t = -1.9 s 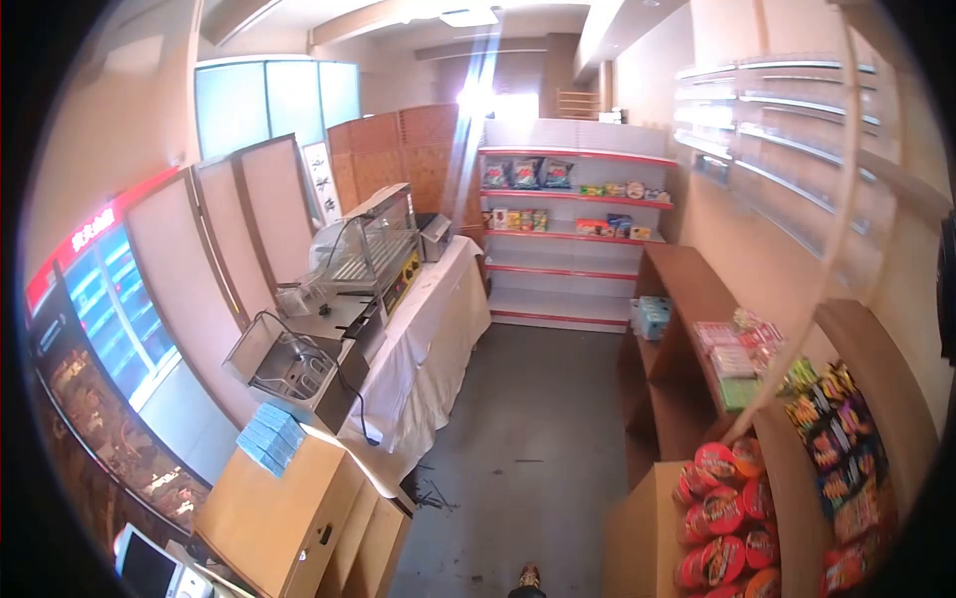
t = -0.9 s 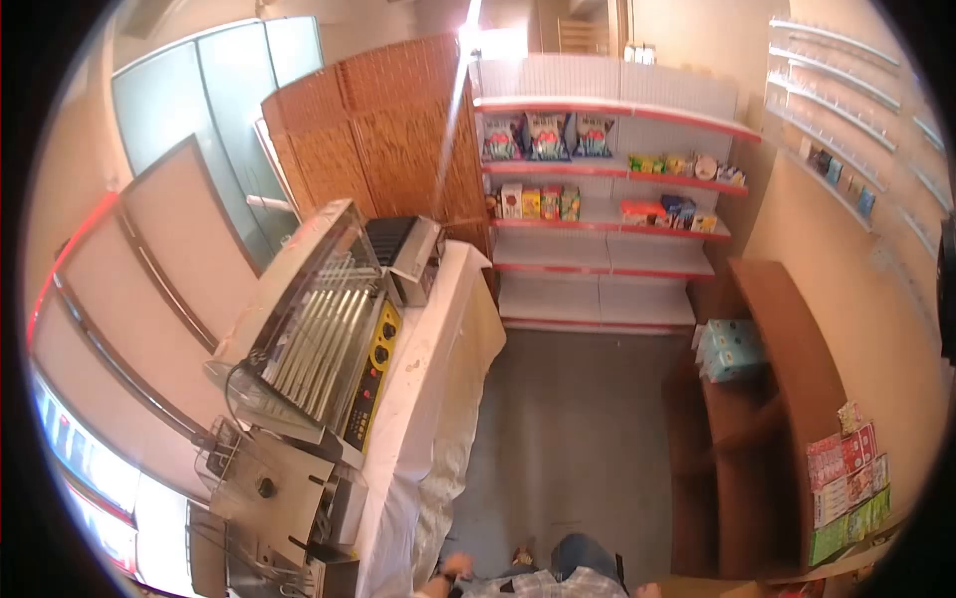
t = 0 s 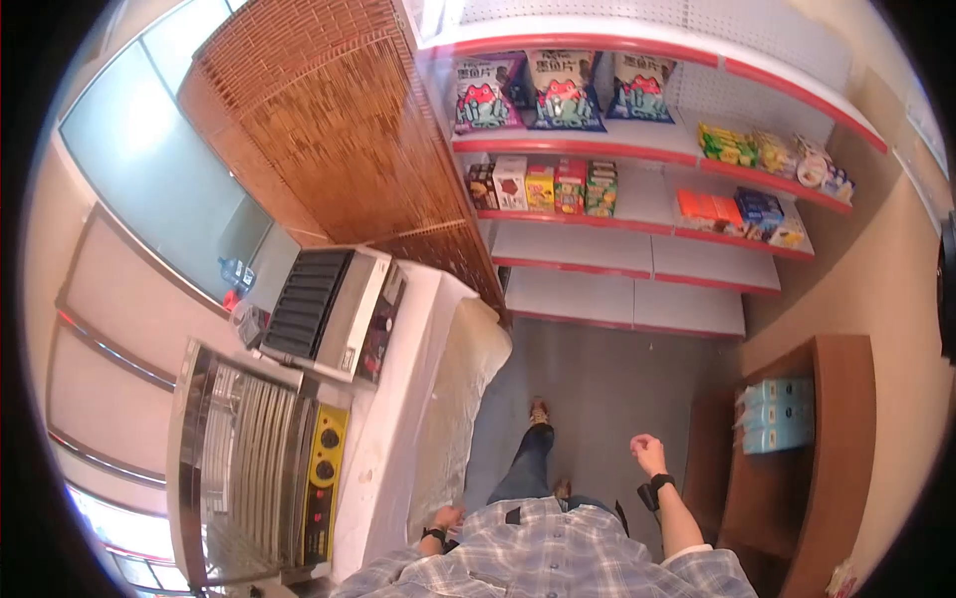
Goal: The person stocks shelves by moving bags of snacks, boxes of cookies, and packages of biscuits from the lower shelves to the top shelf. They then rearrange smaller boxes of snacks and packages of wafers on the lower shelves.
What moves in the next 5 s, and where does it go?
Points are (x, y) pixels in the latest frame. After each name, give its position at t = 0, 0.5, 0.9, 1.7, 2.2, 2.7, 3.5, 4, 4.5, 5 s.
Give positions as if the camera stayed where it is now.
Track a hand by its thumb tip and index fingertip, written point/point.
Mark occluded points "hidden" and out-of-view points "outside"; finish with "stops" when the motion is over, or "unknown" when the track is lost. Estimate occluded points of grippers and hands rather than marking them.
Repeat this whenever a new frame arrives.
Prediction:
blue and cream snack bag: (563, 93) (563, 93) (563, 93) (565, 94) (594, 149) (553, 25) (515, 0) stops
purple and white snack bag: (487, 96) (487, 96) (487, 96) (487, 96) (487, 96) (487, 96) (487, 96) (491, 108) (502, 161) outside
left hand: (465, 507)/(464, 512) (516, 352)/(513, 360) (503, 145)/(506, 149) (559, 102)/(531, 87) (586, 172)/(560, 152) (495, 160)/(499, 159) (496, 122)/(474, 112) (494, 107)/(462, 103) (468, 178)/(478, 177) (511, 163)/(519, 165)
right hand: (633, 441)/(633, 440) (639, 377)/(635, 376) (604, 239)/(604, 239) (578, 115)/(591, 99) (609, 193)/(617, 174) (567, 64)/(561, 66) (495, 10)/outside (520, 123)/(530, 104) (546, 147)/(539, 130) (506, 2)/outside

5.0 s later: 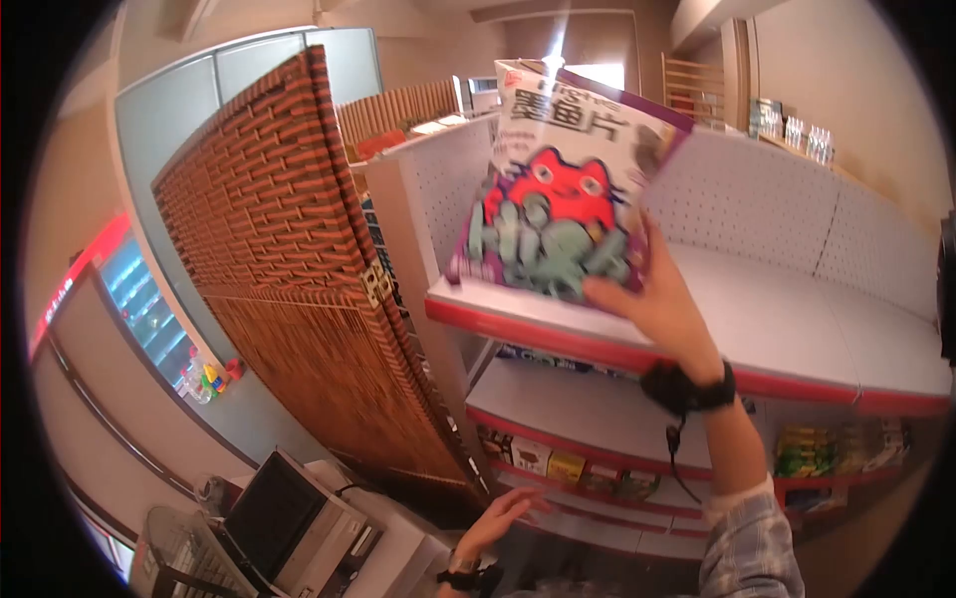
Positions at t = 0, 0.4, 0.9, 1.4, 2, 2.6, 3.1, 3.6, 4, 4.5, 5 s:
purple and white snack bag: (560, 191) (534, 215) stops
blue and cream snack bag: (541, 359) (541, 359) (559, 398) (575, 433) (514, 484) (484, 253) (683, 220) (700, 233) stops
blue and cream snack bag: (632, 376) (632, 376) hidden hidden (623, 410) (794, 351) (751, 209) (704, 125) stops
blue and cream snack bag: (714, 402) (714, 402) (714, 402) (714, 402) (714, 402) (714, 402) (714, 402) (714, 402) (714, 402) (701, 418) (666, 530)
left hand: (526, 500)/(540, 491) (560, 462)/(558, 442) (538, 347)/(519, 320) (552, 471)/(534, 444) (510, 558)/(514, 504) (500, 302)/(503, 260) (670, 292)/(621, 234) (695, 323)/(696, 289) (655, 429)/(658, 424) (550, 514)/(546, 511) (602, 513)/(603, 507)
right hand: (587, 299)/(640, 220) (603, 461)/(623, 412) (636, 565)/(640, 557) (662, 440)/(677, 420) (642, 417)/(649, 398) (814, 448)/(841, 378) (777, 226)/(792, 186) (745, 386)/(752, 348) (695, 452)/(705, 445) (725, 403)/(735, 391) (707, 580)/(719, 520)

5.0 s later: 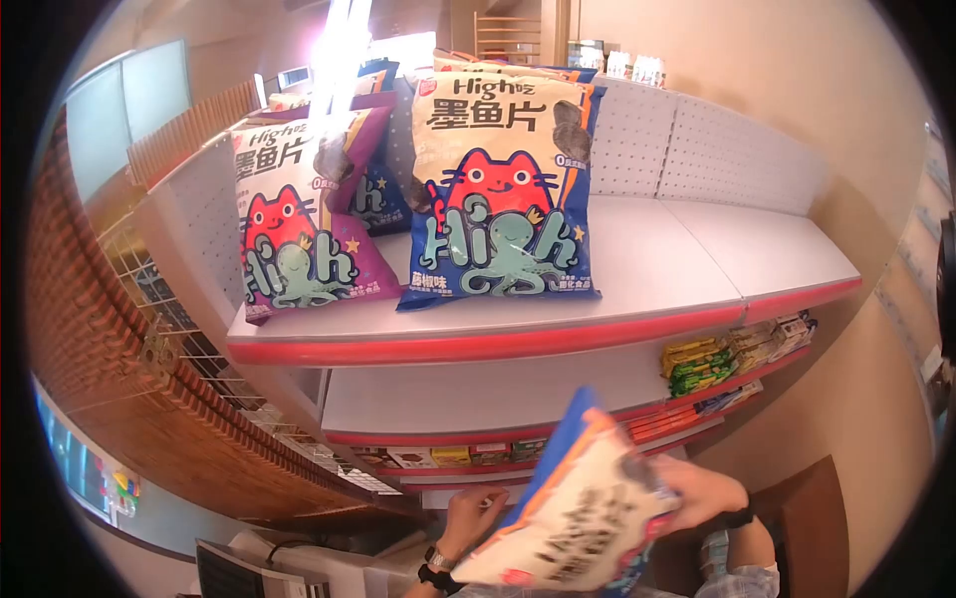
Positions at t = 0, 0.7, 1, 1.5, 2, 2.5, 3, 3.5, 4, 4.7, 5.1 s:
blue and cream snack bag: (575, 508) (645, 179) (640, 178) (632, 178) stops
green and yellow biscuit packs: (698, 366) (698, 366) (698, 366) (698, 366) (705, 361) (727, 377) (799, 231) (776, 268) (776, 265) (764, 264) (764, 264)
mauve and yellow lemon cookie boxes: (751, 347) (751, 347) (751, 347) (751, 347) (751, 347) (751, 347) (751, 347) (751, 347) (751, 347) (732, 348) (769, 406)
left hand: (506, 497)/(504, 491) (469, 527)/(466, 522) (487, 522)/(485, 514) (713, 415)/(711, 372) (698, 392)/(705, 333) (716, 406)/(738, 348) (785, 260)/(803, 200) (788, 291)/(769, 237) (788, 287)/(772, 230) (834, 378)/(810, 322) (729, 443)/(710, 408)
right hand: (649, 538)/(630, 478) (653, 247)/(687, 169) (680, 251)/(695, 188) (726, 463)/(722, 449) (751, 466)/(748, 458) (743, 460)/(738, 452) (727, 463)/(720, 456) (729, 459)/(723, 453) (762, 400)/(759, 391) (749, 364)/(737, 323) (797, 399)/(785, 363)

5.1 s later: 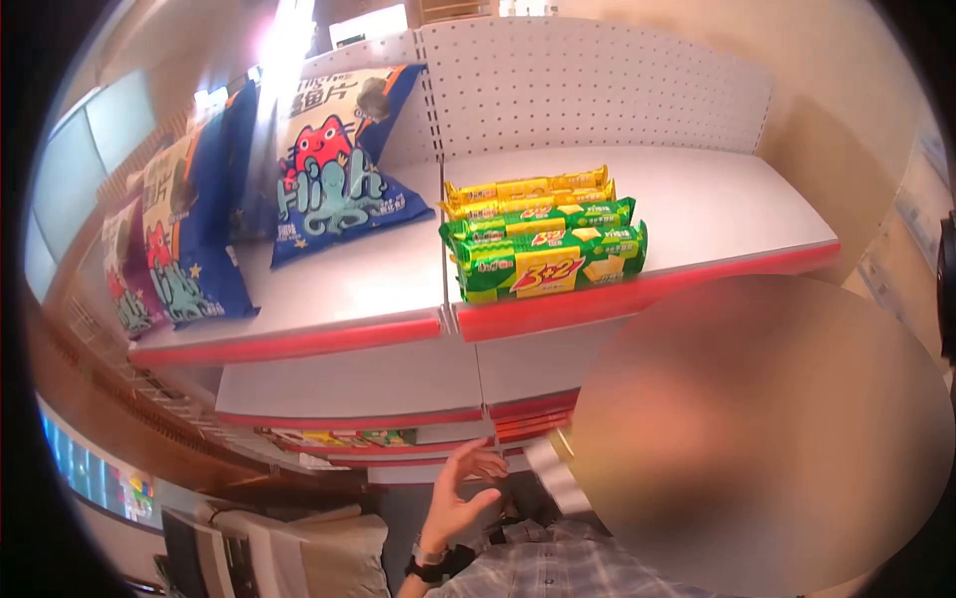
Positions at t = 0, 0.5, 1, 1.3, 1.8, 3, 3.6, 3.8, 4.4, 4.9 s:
mauve and yellow lemon cookie boxes: (560, 466) (701, 165) (675, 205) (678, 205) (697, 209) stops
Danisa cookie boxes: (703, 323) (703, 323) (703, 323) (703, 323) (700, 329) (775, 187) (776, 196) stops
blue cookie packs: (751, 312) (751, 312) (751, 312) (751, 312) (751, 312) (751, 312) (751, 312) (751, 312) (748, 320) (905, 167)
left hand: (504, 494)/(487, 440) (512, 481)/(511, 443) (453, 440)/(487, 423) (493, 436)/(517, 420) (594, 415)/(595, 398) (606, 433)/(607, 402) (599, 435)/(598, 402) (596, 434)/(596, 402) (612, 434)/(612, 402) (634, 436)/(639, 404)
right hand: (621, 467)/(584, 410) (727, 209)/(700, 103) (710, 252)/(646, 156) (718, 257)/(658, 135) (711, 361)/(704, 324) (788, 212)/(758, 126) (848, 332)/(832, 267) (754, 362)/(733, 316) (750, 346)/(742, 296) (888, 185)/(900, 150)

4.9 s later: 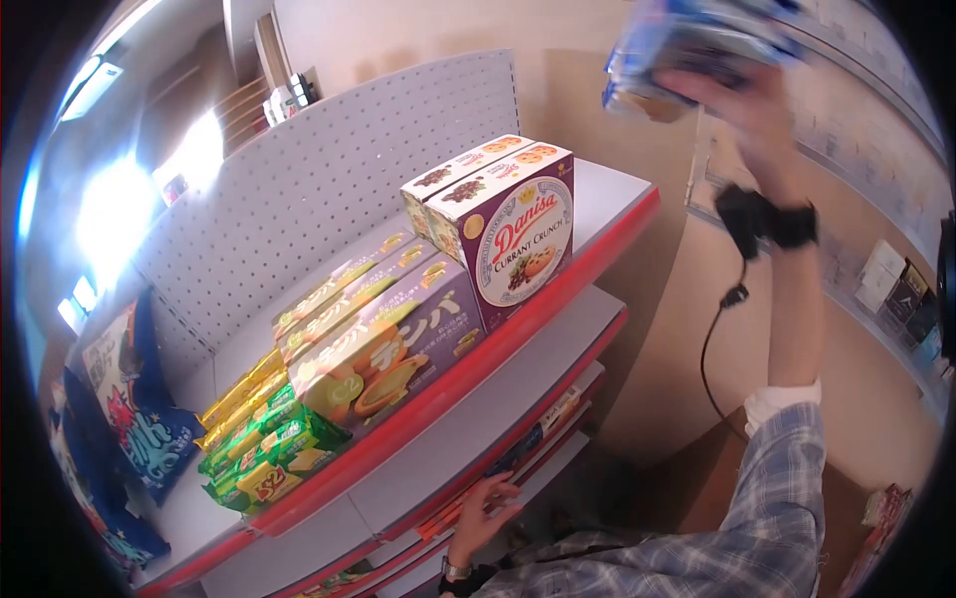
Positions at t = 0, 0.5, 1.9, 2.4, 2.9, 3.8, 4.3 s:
blue cookie packs: (695, 52) (586, 179) hidden hidden hidden hidden hidden
left hand: (519, 505)/(508, 473) (501, 515)/(486, 481) (511, 562)/(491, 547) outside outside outside outside
right hand: (672, 98)/(675, 35) (606, 190)/(559, 154) (522, 574)/(515, 570) outside outside outside outside

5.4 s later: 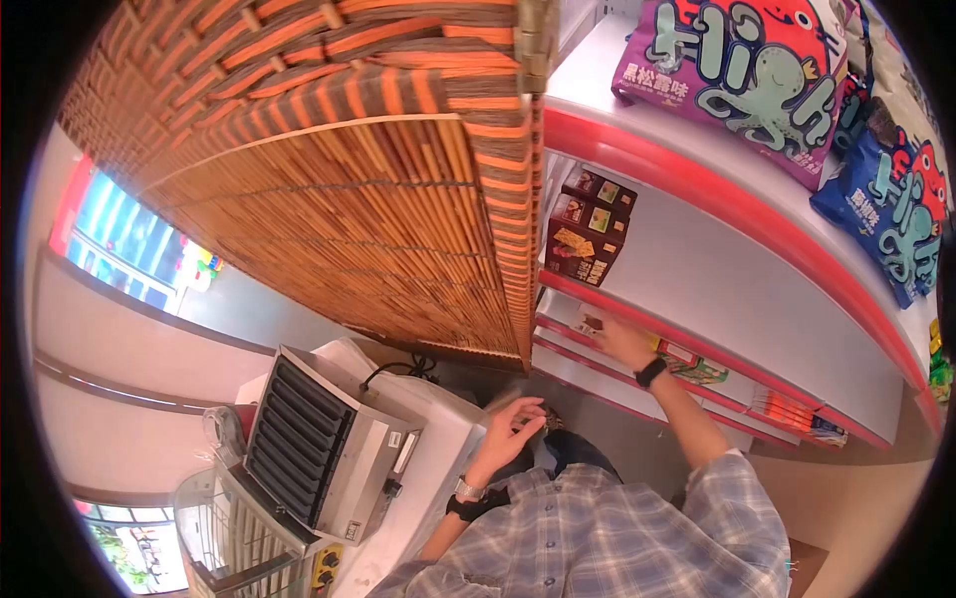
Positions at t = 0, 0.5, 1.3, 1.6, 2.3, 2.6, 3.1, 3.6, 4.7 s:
white biscuit boxes: (589, 321) (580, 357) (664, 256) (651, 256) (662, 260) stops
yellow and red snack boxes: (638, 339) (638, 339) (638, 339) (638, 339) (631, 338) (613, 354) (711, 322) (665, 280) (586, 268)
left hand: (543, 421)/(541, 402) (542, 416)/(540, 398) (520, 428)/(520, 410) (516, 431)/(517, 414) (529, 442)/(527, 426) (564, 438)/(559, 426) (614, 416)/(608, 404) (620, 415)/(616, 400) (627, 366)/(620, 356)
right hand: (592, 341)/(593, 314) (593, 383)/(601, 336) (670, 279)/(680, 186) (656, 281)/(663, 182) (630, 354)/(639, 325) (637, 368)/(627, 339) (757, 357)/(784, 290) (707, 304)/(720, 244) (722, 482)/(744, 462)

